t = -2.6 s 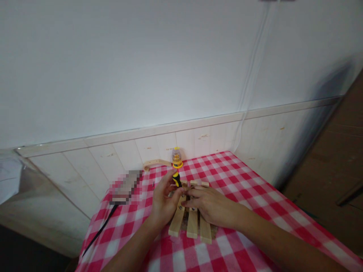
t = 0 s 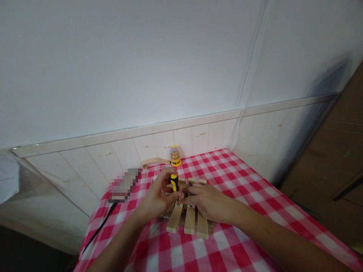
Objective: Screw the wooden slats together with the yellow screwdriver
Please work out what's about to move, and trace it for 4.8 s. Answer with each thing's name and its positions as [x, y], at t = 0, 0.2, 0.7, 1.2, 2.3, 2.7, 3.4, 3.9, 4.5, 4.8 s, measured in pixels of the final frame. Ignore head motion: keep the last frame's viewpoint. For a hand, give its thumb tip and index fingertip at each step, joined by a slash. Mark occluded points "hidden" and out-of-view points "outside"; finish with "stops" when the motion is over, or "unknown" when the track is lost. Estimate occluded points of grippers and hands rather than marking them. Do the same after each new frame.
yellow and black screwdriver: [175, 184] [174, 185] [172, 179] [172, 177] [174, 179] [175, 181] [171, 179] [171, 179] [174, 181] [175, 182]
left hand: [182, 192]/[176, 176] [183, 192]/[178, 178] [182, 185]/[177, 167] [181, 179]/[171, 164] [180, 182]/[172, 170] [177, 183]/[172, 171] [174, 181]/[166, 169] [174, 182]/[165, 170] [177, 185]/[169, 174] [177, 187]/[171, 175]

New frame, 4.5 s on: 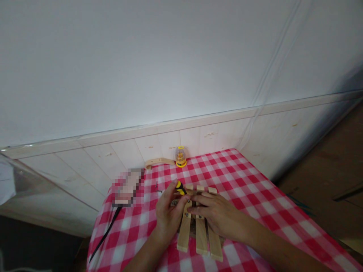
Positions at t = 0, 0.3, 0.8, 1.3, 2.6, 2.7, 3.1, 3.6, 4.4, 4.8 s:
wooden slat assembly: [201, 219] [200, 218] [200, 216] [201, 208] stops
left hand: [184, 194]/[176, 181] [184, 195]/[178, 182] [179, 192]/[171, 175] [181, 191]/[171, 174] [185, 197]/[181, 180] [184, 196]/[181, 179] [183, 190]/[173, 172] [185, 187]/[175, 172] [186, 190]/[179, 175] [184, 189]/[176, 172]
right hand: [194, 217]/[184, 214] [195, 216]/[184, 214] [196, 213]/[184, 211] [200, 204]/[187, 206] [198, 207]/[188, 207] stops

